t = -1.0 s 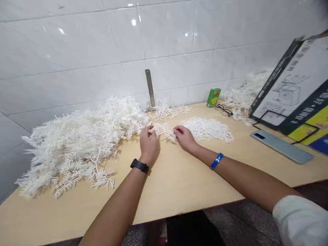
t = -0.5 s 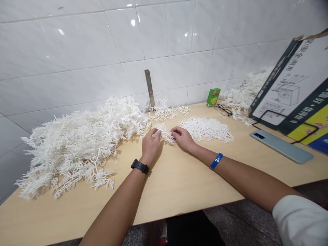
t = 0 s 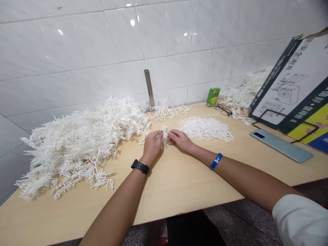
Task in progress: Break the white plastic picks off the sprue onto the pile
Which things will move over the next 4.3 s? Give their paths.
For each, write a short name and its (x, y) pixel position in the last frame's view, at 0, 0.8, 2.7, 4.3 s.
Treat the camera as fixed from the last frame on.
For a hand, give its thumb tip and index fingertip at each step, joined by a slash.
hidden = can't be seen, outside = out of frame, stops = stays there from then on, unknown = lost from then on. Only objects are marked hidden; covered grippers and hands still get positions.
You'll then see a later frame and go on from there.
left hand: (163, 134)/(165, 135) (168, 135)/(172, 134) (149, 128)/(154, 132) unknown

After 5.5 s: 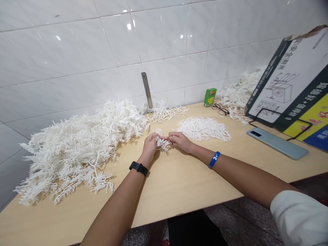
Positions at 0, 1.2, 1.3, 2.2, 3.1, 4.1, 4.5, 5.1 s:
left hand: (159, 134)/(162, 138) (163, 136)/(165, 142) (161, 135)/(163, 140) (164, 135)/(167, 138) (161, 133)/(164, 133) (163, 136)/(165, 141) (162, 134)/(165, 137) (166, 134)/(172, 135)
right hand: (168, 139)/(172, 144) (167, 140)/(168, 143) (167, 141)/(169, 144) (165, 139)/(164, 141) (170, 133)/(168, 134) (167, 138)/(170, 142) (166, 137)/(168, 140) (163, 142)/(170, 147)

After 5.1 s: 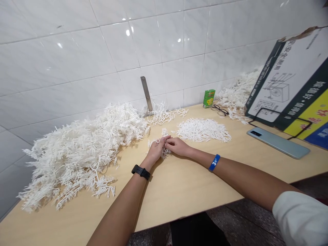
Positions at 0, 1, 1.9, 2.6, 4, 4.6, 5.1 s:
white plastic sprue with picks: (164, 148) (164, 143) (154, 142) (159, 143) stops
left hand: (166, 136)/(172, 137) (156, 133)/(164, 133) (150, 133)/(158, 138) (166, 139)/(169, 140) (162, 138)/(165, 143) (164, 140)/(165, 147) (161, 137)/(160, 145)
right hand: (164, 144)/(171, 149) (171, 133)/(174, 140) (166, 142)/(173, 147) (167, 141)/(166, 145) (164, 144)/(164, 141) (164, 145)/(168, 151) (164, 146)/(170, 152)

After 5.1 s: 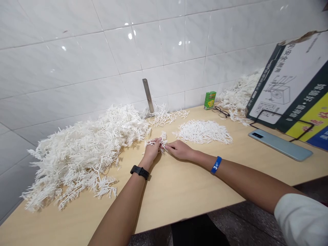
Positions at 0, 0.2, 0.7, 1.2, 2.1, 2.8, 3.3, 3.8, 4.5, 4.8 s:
small white plastic pick: hidden hidden hidden hidden hidden (160, 162) (172, 134) hidden hidden hidden
left hand: (162, 139)/(161, 146) (163, 139)/(162, 147) (163, 140)/(162, 147) (164, 141)/(163, 149) (165, 142)/(165, 150) (156, 139)/(158, 147) (156, 139)/(159, 146) (156, 139)/(159, 146) (161, 140)/(162, 146) (166, 142)/(168, 147)
right hand: (165, 147)/(172, 154) (164, 148)/(172, 152) (166, 151)/(173, 155) (167, 153)/(174, 155) (169, 154)/(175, 155) (162, 163)/(168, 167) (171, 136)/(172, 140) (174, 133)/(173, 136) (164, 147)/(165, 145) (164, 149)/(168, 151)

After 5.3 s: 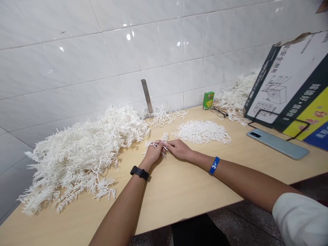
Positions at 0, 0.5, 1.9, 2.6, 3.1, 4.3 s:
white plastic sprue with picks: (161, 148) (161, 144) (159, 146) (162, 147) (160, 144) (163, 141)
left hand: (164, 141)/(164, 150) (163, 139)/(163, 148) (164, 141)/(165, 147) (167, 142)/(166, 151) (161, 137)/(166, 141) (166, 139)/(165, 142)
right hand: (165, 144)/(167, 153) (166, 138)/(170, 151) (162, 149)/(166, 148) (172, 137)/(176, 144) (177, 129)/(181, 137) (170, 138)/(169, 139)

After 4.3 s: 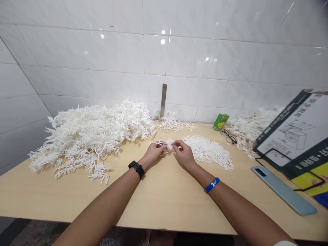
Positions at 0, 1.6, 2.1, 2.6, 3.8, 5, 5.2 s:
white plastic sprue with picks: (166, 146) (164, 146) (166, 149) (170, 149) (168, 153) (170, 158) (171, 159)
left hand: (169, 145)/(168, 148) (169, 148)/(166, 149) (171, 149)/(169, 154) (173, 149)/(171, 155) (173, 155)/(175, 156) (176, 158)/(174, 164) (176, 160)/(173, 165)
right hand: (173, 146)/(172, 146) (169, 148)/(170, 148) (173, 146)/(173, 151) (176, 143)/(178, 151) (176, 159)/(175, 157) (177, 162)/(179, 167) (178, 164)/(180, 167)

